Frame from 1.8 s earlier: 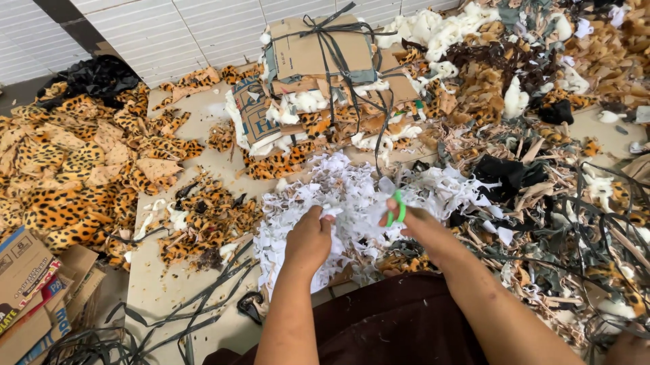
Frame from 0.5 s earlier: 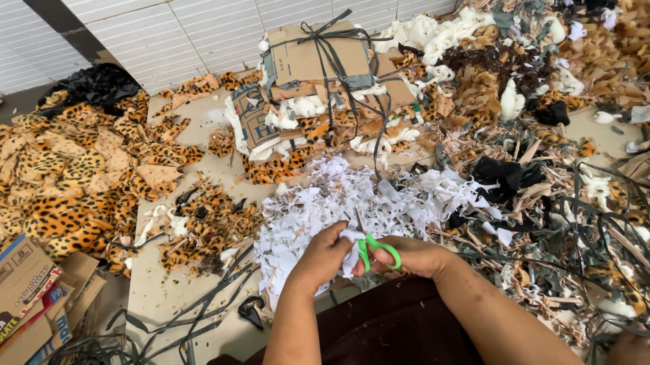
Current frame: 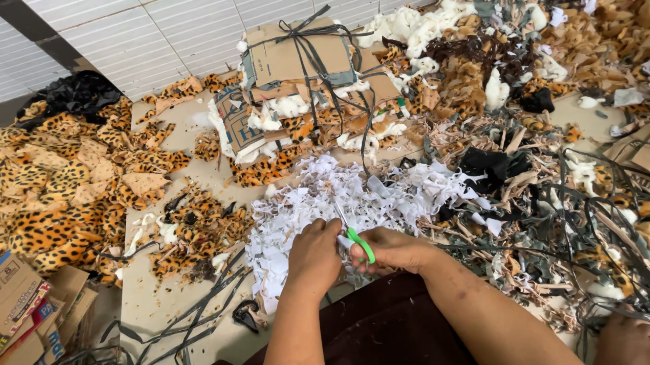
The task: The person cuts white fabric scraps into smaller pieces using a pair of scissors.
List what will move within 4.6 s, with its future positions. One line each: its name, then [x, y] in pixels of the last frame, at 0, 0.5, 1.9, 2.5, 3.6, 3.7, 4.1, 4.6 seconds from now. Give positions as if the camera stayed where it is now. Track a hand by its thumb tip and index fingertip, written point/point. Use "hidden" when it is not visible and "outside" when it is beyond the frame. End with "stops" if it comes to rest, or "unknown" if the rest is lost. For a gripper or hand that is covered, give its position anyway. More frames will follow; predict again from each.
green-handled scissors: [352, 234] [491, 180] [367, 219] [359, 255] [358, 237] [358, 236] [363, 230] [360, 229]
white fabric scrap: [344, 243] [421, 178] [337, 202] [314, 211] [338, 212] [342, 213] [351, 237] [347, 232]
left hand: [332, 246]/[341, 238] [424, 197]/[395, 161] [332, 201]/[322, 208] [290, 208]/[290, 212] [339, 224]/[338, 200] [343, 220]/[344, 202] [351, 222]/[354, 233] [342, 227]/[348, 228]
right hand: [349, 248]/[355, 261] [464, 175]/[447, 179] [364, 228]/[362, 251] [356, 273]/[367, 284] [353, 249]/[364, 262] [354, 251]/[364, 263] [363, 243]/[357, 260] [364, 238]/[359, 259]

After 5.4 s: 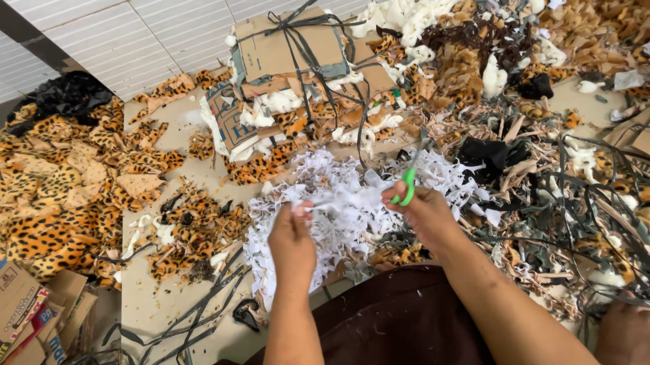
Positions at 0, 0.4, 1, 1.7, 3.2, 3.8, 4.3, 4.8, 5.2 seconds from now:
green-handled scissors: [410, 175] [413, 177] [364, 231] [367, 231] [418, 177] [401, 216] [445, 257] [454, 255] [438, 248]
white fabric scrap: [347, 201] [300, 203] [330, 211] [331, 226] hidden hidden hidden hidden hidden
left hand: [299, 214]/[311, 206] [298, 210]/[308, 205] [330, 219]/[340, 207] [341, 223]/[342, 213] [353, 252]/[345, 249] [355, 262]/[352, 260] [371, 356]/[376, 329] [390, 321]/[388, 304] [326, 278]/[325, 264]
right hand: [397, 182]/[386, 194] [389, 185]/[388, 197] [376, 227]/[355, 268] [391, 239]/[362, 271] [401, 178]/[401, 179] [391, 238]/[404, 232] [447, 285]/[452, 253] [453, 285]/[460, 257] [432, 273]/[443, 256]

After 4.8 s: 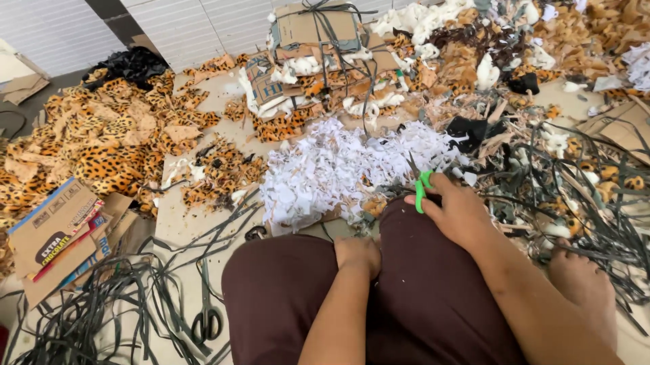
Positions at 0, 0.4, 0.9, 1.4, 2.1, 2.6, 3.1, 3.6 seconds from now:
green-handled scissors: [420, 180] [413, 183] [411, 183] [327, 161] [351, 118] [345, 127] [336, 147] [321, 171]
white fabric scrap: hidden hidden [300, 179] [275, 178] [312, 158] [320, 162] [321, 179] [310, 163]
left hand: [371, 249]/[373, 244] [322, 211]/[323, 204] [292, 180]/[299, 179] [260, 177]/[268, 173] [299, 186]/[299, 167] [330, 175]/[314, 156] [305, 169]/[316, 166] [305, 162]/[314, 149]
right hand: [417, 201]/[426, 186] [405, 199]/[416, 193] [400, 200]/[414, 197] [318, 168]/[326, 177] [350, 122]/[341, 136] [341, 135]/[330, 143] [327, 154]/[326, 168] [324, 171]/[319, 206]

